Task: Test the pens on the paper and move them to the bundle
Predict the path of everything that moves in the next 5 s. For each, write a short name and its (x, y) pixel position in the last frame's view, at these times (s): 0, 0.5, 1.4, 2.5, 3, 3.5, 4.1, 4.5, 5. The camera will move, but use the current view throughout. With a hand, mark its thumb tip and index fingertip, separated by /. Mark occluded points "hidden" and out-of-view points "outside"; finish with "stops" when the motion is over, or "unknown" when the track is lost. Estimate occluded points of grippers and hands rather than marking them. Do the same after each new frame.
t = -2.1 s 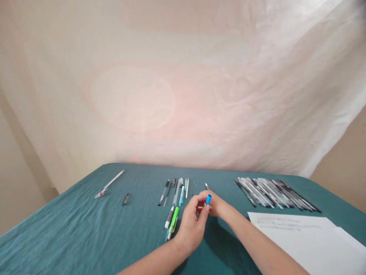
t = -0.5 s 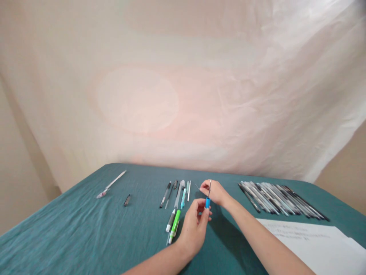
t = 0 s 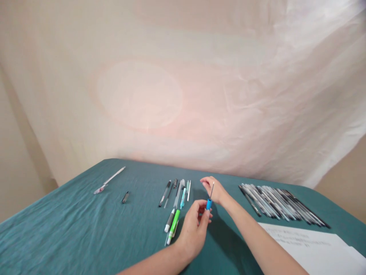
gray pen grip with white tip: (213, 194) (213, 194) (213, 194) (213, 194) (213, 194) (213, 194) (212, 191) (227, 176) (219, 185)
right hand: (203, 183)/(201, 182) (221, 176)/(218, 176) (263, 256)/(252, 244) (222, 177)/(219, 179) (220, 180)/(218, 183) (223, 180)/(218, 184) (213, 193)/(213, 196) (228, 177)/(223, 174) (218, 189)/(214, 186)

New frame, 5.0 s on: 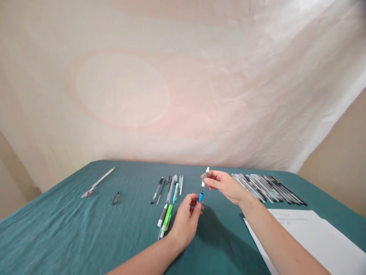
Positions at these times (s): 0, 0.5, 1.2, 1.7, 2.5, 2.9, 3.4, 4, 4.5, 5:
gray pen grip with white tip: (205, 176) (204, 183) (204, 183) (204, 184) (206, 187) (205, 188) (202, 189) (201, 193) (199, 192) (203, 196)
right hand: (206, 181)/(202, 179) (203, 189)/(202, 187) (201, 189)/(204, 189) (199, 189)/(203, 190) (199, 191)/(205, 195) (197, 190)/(207, 196) (195, 191)/(205, 200) (200, 190)/(203, 193) (202, 187)/(197, 189) (200, 188)/(209, 195)

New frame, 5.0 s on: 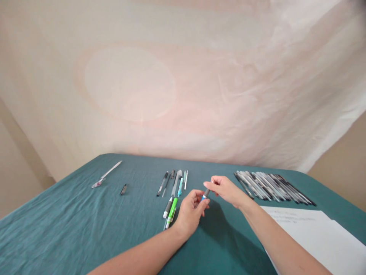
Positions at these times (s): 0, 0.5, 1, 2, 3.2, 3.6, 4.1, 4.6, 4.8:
blue pen barrel: (203, 199) (202, 198) (202, 199) (202, 198) (207, 205) (208, 207) (207, 205) (209, 201) (234, 200)
gray pen grip with white tip: (208, 191) (206, 190) (206, 189) (206, 189) (210, 183) (209, 186) (208, 183) (211, 181) (232, 188)
left hand: (208, 199)/(206, 196) (208, 198)/(207, 197) (208, 198)/(205, 196) (208, 197)/(202, 196) (209, 198)/(211, 204) (211, 200)/(209, 205) (210, 197)/(211, 202) (213, 202)/(215, 200) (225, 223)/(231, 226)
right hand: (205, 182)/(214, 190) (206, 185)/(208, 188) (207, 185)/(207, 190) (206, 185)/(206, 190) (213, 177)/(205, 179) (207, 177)/(207, 185) (208, 176)/(203, 180) (215, 191)/(205, 186) (229, 196)/(221, 189)

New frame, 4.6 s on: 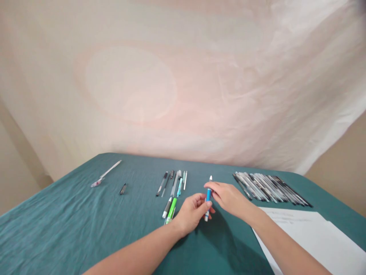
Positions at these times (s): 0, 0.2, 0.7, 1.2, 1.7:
blue pen barrel: (208, 202) (233, 201) (310, 209) (336, 217) (337, 221)
gray pen grip with white tip: (210, 182) (231, 190) (284, 210) (304, 217) (306, 219)
left hand: (213, 203)/(215, 201) (224, 224)/(230, 227) (248, 249)/(246, 236) outside/(281, 251) unknown
right hand: (215, 192)/(204, 187) (228, 198)/(220, 190) (284, 209)/(281, 211) (305, 214)/(306, 221) (307, 217)/(309, 222)

